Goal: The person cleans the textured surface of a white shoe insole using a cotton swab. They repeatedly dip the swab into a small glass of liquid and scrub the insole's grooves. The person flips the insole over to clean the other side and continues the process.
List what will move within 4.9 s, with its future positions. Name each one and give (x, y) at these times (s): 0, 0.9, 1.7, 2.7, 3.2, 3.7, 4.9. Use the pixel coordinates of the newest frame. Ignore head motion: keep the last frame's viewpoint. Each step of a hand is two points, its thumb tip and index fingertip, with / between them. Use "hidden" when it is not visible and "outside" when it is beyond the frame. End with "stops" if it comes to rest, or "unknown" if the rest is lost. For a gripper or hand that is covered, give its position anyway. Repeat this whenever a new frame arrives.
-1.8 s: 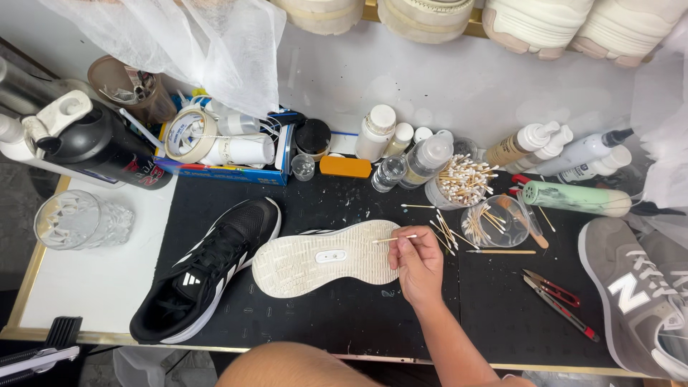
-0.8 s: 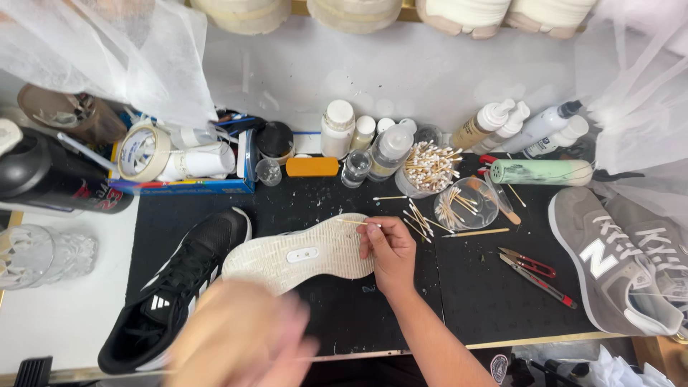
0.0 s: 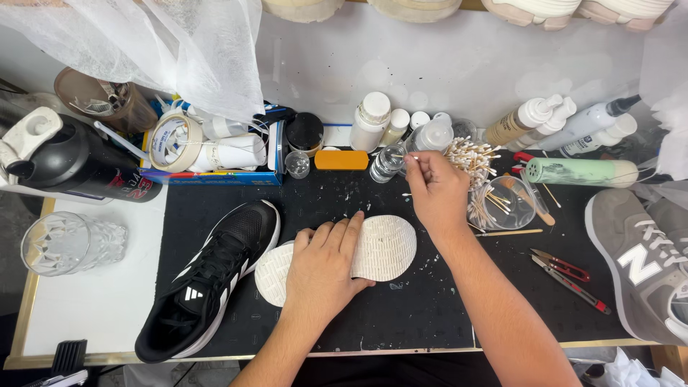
wooden cotton swab: (406, 157) (406, 229) (397, 241) (393, 242) (395, 242) (395, 243) (432, 241)
right hand: (409, 158)/(411, 158) (410, 230)/(406, 218) (397, 248)/(394, 240) (399, 247)/(395, 241) (397, 247)/(394, 240) (399, 247)/(394, 241) (436, 244)/(433, 244)

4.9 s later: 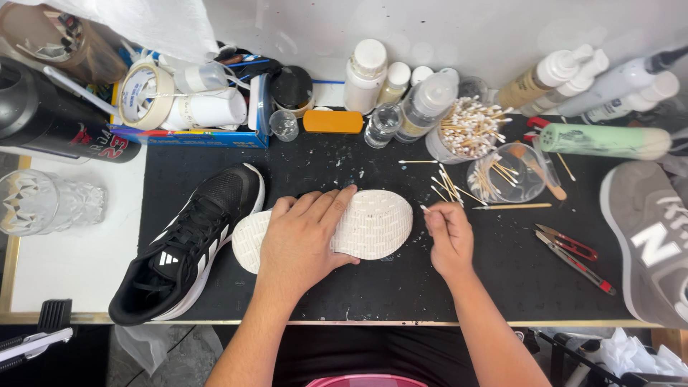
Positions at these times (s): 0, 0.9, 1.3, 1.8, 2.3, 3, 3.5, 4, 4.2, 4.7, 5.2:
black sneaker with white textured sole: (321, 230) (332, 234) (330, 242) (333, 239) (328, 237) stops
wooden cotton swab: (429, 212) (438, 185) (428, 188) (434, 201) (397, 234) (393, 230) (391, 223) stops
left hand: (355, 267)/(350, 184) (360, 271)/(362, 189) (359, 272)/(363, 199) (365, 264)/(352, 191) (364, 262)/(348, 187) stops
right hand: (432, 215)/(429, 216) (439, 191)/(436, 186) (433, 194)/(431, 190) (432, 203)/(429, 198) (392, 233)/(391, 222) (389, 230)/(389, 224) stops

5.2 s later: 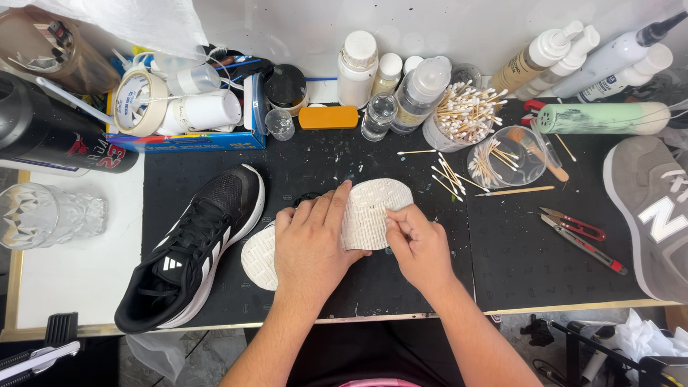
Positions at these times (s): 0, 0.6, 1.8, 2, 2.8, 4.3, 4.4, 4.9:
wooden cotton swab: (391, 217) (384, 220) (388, 212) (393, 218) (398, 187) (381, 186) stops
right hand: (389, 222)/(389, 218) (381, 223)/(383, 219) (385, 217)/(386, 213) (390, 219)/(387, 215) (391, 195)/(391, 179) (377, 197)/(379, 192) stops

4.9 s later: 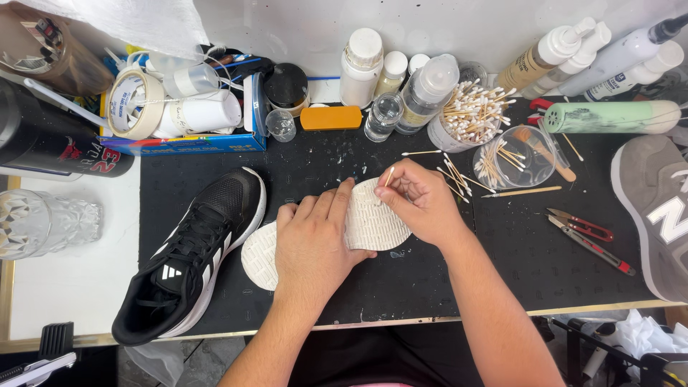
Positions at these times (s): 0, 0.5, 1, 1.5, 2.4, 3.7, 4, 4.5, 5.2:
wooden cotton swab: (386, 184) (388, 180) (386, 186) (387, 186) (393, 190) (392, 204) (388, 205) (488, 177) (500, 135)
right hand: (380, 193)/(382, 189) (379, 190)/(383, 187) (378, 192)/(382, 189) (379, 193)/(383, 189) (385, 201)/(392, 198) (389, 209)/(393, 203) (381, 210)/(386, 204) (481, 178)/(486, 170) (494, 142)/(499, 124)

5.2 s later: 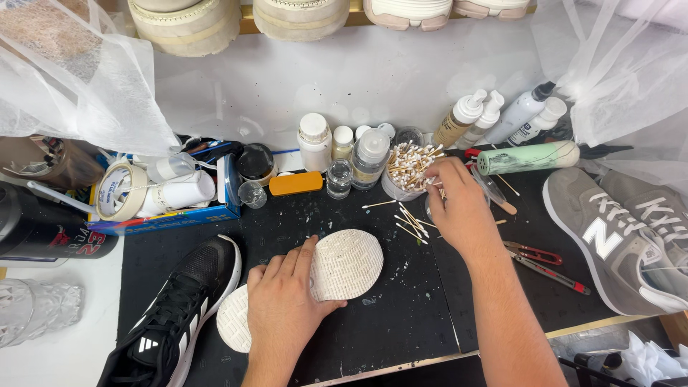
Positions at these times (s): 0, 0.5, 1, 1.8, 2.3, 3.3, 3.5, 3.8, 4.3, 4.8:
wooden cotton swab: hidden hidden (405, 222) (389, 196) (346, 170) (365, 186) (352, 168) (348, 168) (360, 239) (354, 244)
right hand: (431, 188)/(430, 174) (417, 187)/(424, 181) (407, 234)/(404, 228) (383, 202)/(383, 181) (352, 170)/(350, 165) (374, 188)/(378, 180) (356, 169)/(356, 163) (353, 173)/(355, 163) (352, 250)/(352, 237) (344, 247)/(346, 242)

